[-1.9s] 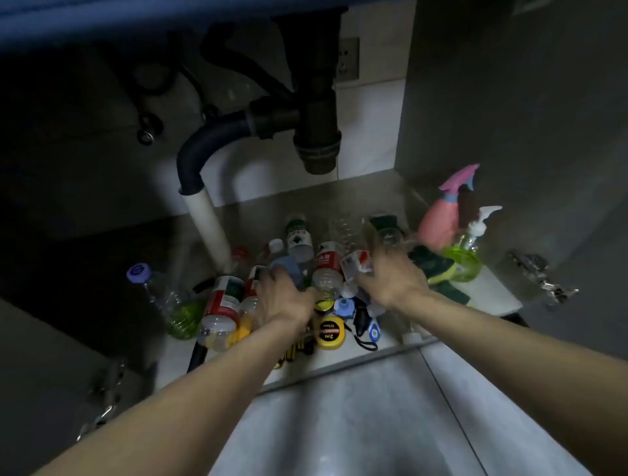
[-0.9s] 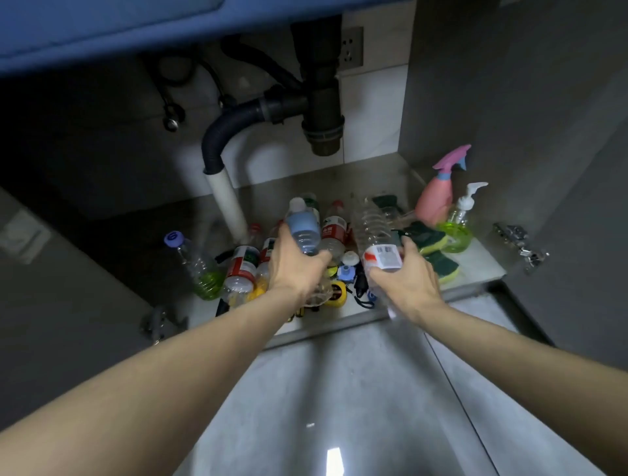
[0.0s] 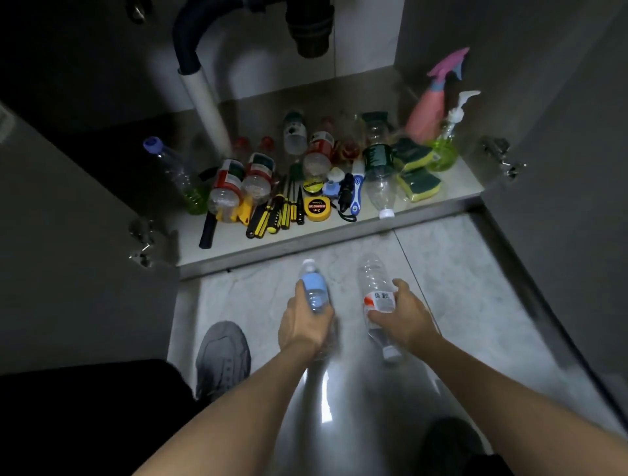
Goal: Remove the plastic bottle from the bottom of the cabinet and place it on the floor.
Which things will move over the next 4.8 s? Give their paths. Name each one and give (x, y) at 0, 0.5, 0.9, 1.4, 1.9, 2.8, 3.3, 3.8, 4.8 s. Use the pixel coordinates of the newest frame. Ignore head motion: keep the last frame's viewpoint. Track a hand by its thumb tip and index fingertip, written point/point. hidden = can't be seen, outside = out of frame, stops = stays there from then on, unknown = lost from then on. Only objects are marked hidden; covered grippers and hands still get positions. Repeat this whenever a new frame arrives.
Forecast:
clear bottle with blue label: (317, 302) (313, 283) (315, 288) stops
clear bottle with white and red label: (379, 304) (362, 282) (359, 285) stops
red-capped water bottle: (228, 182) (228, 182) (228, 182) (228, 182) (231, 170) (228, 179) (285, 274) (285, 297) (286, 311)
clear bottle with dark green label: (379, 165) (379, 165) (379, 165) (379, 165) (379, 163) (372, 180) (396, 279) (387, 282) (384, 281)
red-capped water bottle: (259, 172) (259, 172) (259, 172) (259, 172) (259, 172) (259, 172) (259, 172) (259, 172) (258, 158)
left hand: (326, 304)/(305, 284) (322, 297)/(300, 268) (312, 284)/(301, 268) (270, 187)/(272, 178) (246, 173)/(227, 155) (232, 183)/(213, 172) (283, 292)/(272, 263) (290, 313)/(278, 291) (278, 187)/(256, 158)
right hand: (367, 312)/(387, 287) (350, 294)/(365, 272) (363, 281)/(375, 262) (368, 184)/(373, 175) (363, 171)/(392, 146) (359, 194)/(380, 156) (383, 288)/(401, 271) (375, 291)/(393, 275) (300, 152)/(327, 147)

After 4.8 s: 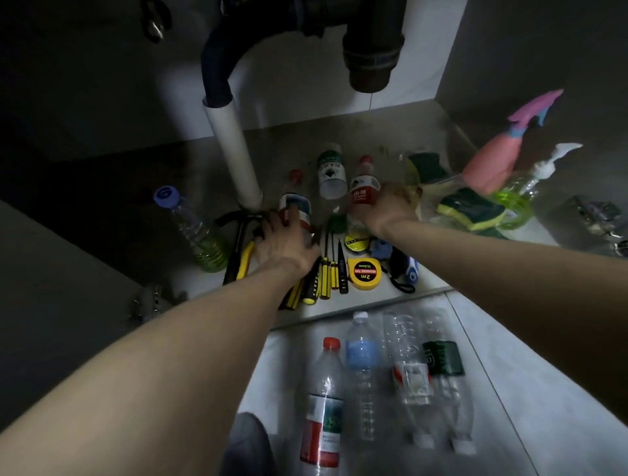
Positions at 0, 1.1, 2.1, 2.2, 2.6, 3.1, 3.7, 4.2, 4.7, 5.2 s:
red-capped water bottle: (294, 209) (404, 466) outside outside outside stops
red-capped water bottle: (364, 192) (545, 371) (478, 465) (472, 462) (482, 460) stops
green-capped bottle with green and white label: (332, 174) (332, 174) (332, 174) (332, 174) (332, 174) (317, 179) (311, 160) (501, 284) outside outside
red and yellow card packet: (397, 201) (397, 201) (397, 201) (397, 201) (397, 201) (397, 201) (388, 180) (513, 290) outside outside
left hand: (316, 244)/(290, 207) outside/(373, 458) outside outside (372, 361)/(366, 359) (345, 207)/(325, 177) (325, 186)/(301, 153) (470, 330)/(449, 254) outside outside
right hand: (346, 204)/(375, 196) (626, 429)/(625, 387) outside outside (466, 333)/(464, 323) (409, 211)/(411, 190) (388, 199)/(405, 165) (550, 300)/(529, 304) outside outside

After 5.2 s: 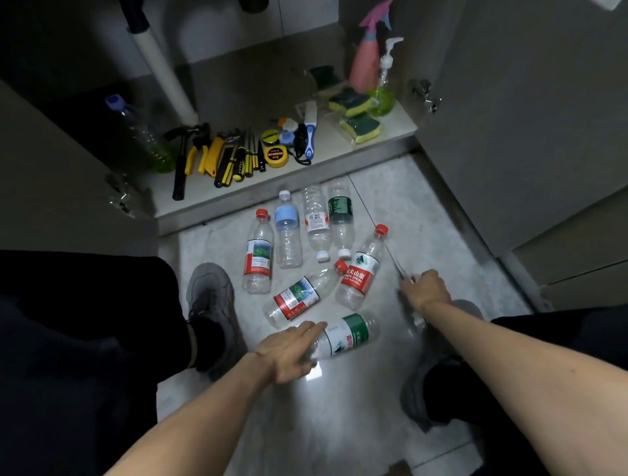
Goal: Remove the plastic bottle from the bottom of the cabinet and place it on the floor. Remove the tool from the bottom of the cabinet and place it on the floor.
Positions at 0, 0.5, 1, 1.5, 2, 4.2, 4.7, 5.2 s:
purple-capped bottle of green liquid: (141, 134) (141, 134) (141, 134) (137, 130) (122, 123) (208, 257) (203, 258) (203, 255)
claw hammer with black handle: (182, 164) (182, 164) (182, 164) (182, 164) (182, 164) (253, 314) (270, 342) (267, 348)
left hand: (319, 362)/(325, 319) (317, 335)/(321, 314) (231, 210)/(230, 203) (154, 134)/(118, 135) (136, 117)/(94, 112) (217, 256)/(203, 257) (197, 250)/(170, 246) (193, 215)/(182, 202)
right hand: (402, 281)/(425, 281) (388, 281)/(394, 276) (307, 206)/(303, 199) (261, 147)/(264, 143) (181, 166)/(200, 172) (267, 324)/(283, 333) (276, 363)/(285, 364) (276, 288)/(281, 292)

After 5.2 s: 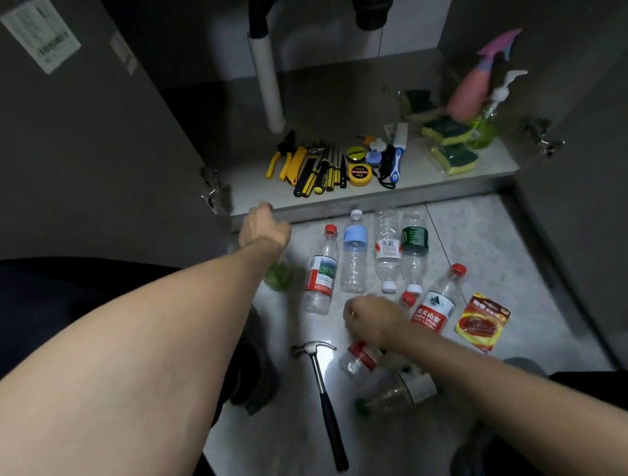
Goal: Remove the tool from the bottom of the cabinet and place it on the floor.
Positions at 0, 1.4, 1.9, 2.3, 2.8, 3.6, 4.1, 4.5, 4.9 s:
yellow-handled pliers: (281, 159) (253, 156) (275, 146) (372, 192) (463, 248) (459, 224) stops
yellow utility knife: (296, 164) (290, 155) (360, 153) (506, 255) (513, 307) (482, 281) stops
left hand: (278, 222)/(268, 206) (248, 151)/(247, 159) (273, 142)/(272, 140) (387, 206)/(370, 183) (476, 260)/(461, 251) (438, 229)/(447, 224) (332, 195)/(330, 194) (305, 179)/(300, 180) (296, 179)/(290, 179)
right hand: (348, 314)/(350, 319) (291, 166)/(299, 162) (353, 171)/(367, 174) (506, 276)/(515, 276) (506, 314)/(519, 310) (490, 273)/(489, 275) (404, 197)/(401, 205) (343, 166)/(341, 174) (322, 163)/(317, 165)

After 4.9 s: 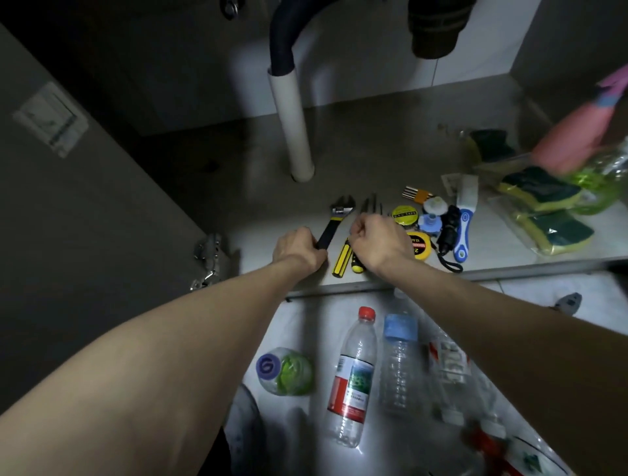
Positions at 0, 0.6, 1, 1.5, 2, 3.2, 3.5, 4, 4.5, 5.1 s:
adjustable wrench with black handle: (331, 229) (287, 237) (296, 221) (444, 273) outside outside outside stops
yellow and black striped screwdriver: (344, 253) (329, 231) (356, 197) outside outside outside outside stops
screwdriver with thick black and yellow grip: (358, 261) (358, 261) (358, 261) (358, 261) (358, 261) (358, 261) (358, 261) (358, 261) (337, 228) (282, 245)
yellow and black striped screwdriver: (371, 240) (371, 240) (371, 240) (371, 240) (371, 240) (371, 240) (371, 240) (371, 240) (371, 240) (354, 216)
left hand: (323, 248)/(315, 246) (280, 258)/(272, 257) (293, 237)/(296, 252) (430, 290)/(413, 336) outside outside outside (366, 278)/(362, 278) (347, 243)/(333, 243) (288, 254)/(272, 260)
right hand: (358, 233)/(351, 235) (338, 262)/(339, 240) (350, 216)/(352, 219) outside outside outside outside (464, 297)/(463, 311) (400, 239)/(395, 247) (349, 233)/(363, 238)

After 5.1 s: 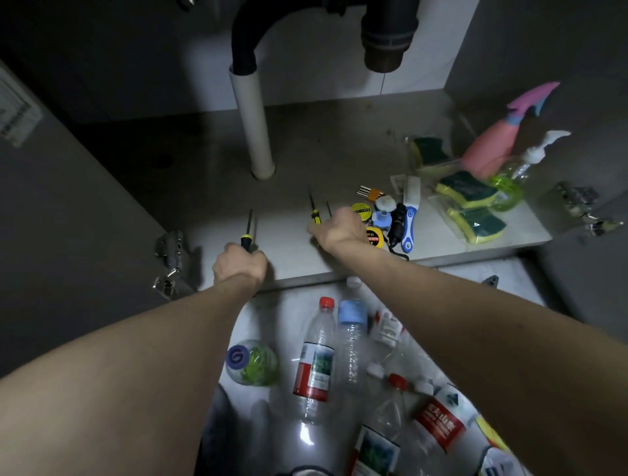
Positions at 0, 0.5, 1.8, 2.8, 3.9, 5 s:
screwdriver with thick black and yellow grip: (246, 241) (342, 262) outside outside stops
yellow and black striped screwdriver: (315, 213) (455, 313) outside outside stops
small yellow screwdriver: (330, 210) (330, 210) (330, 210) (330, 210) (284, 210) (340, 420)
black tweezers: (348, 235) (348, 235) (348, 235) (348, 235) (336, 229) (499, 381)
left hand: (252, 250)/(235, 256) (354, 258)/(335, 296) outside (377, 385)/(375, 391) (293, 217)/(289, 228) (349, 434)/(344, 437)
right hand: (311, 229)/(324, 233) (446, 312)/(462, 353) outside (454, 400)/(459, 419) (334, 236)/(349, 225) (493, 380)/(512, 396)

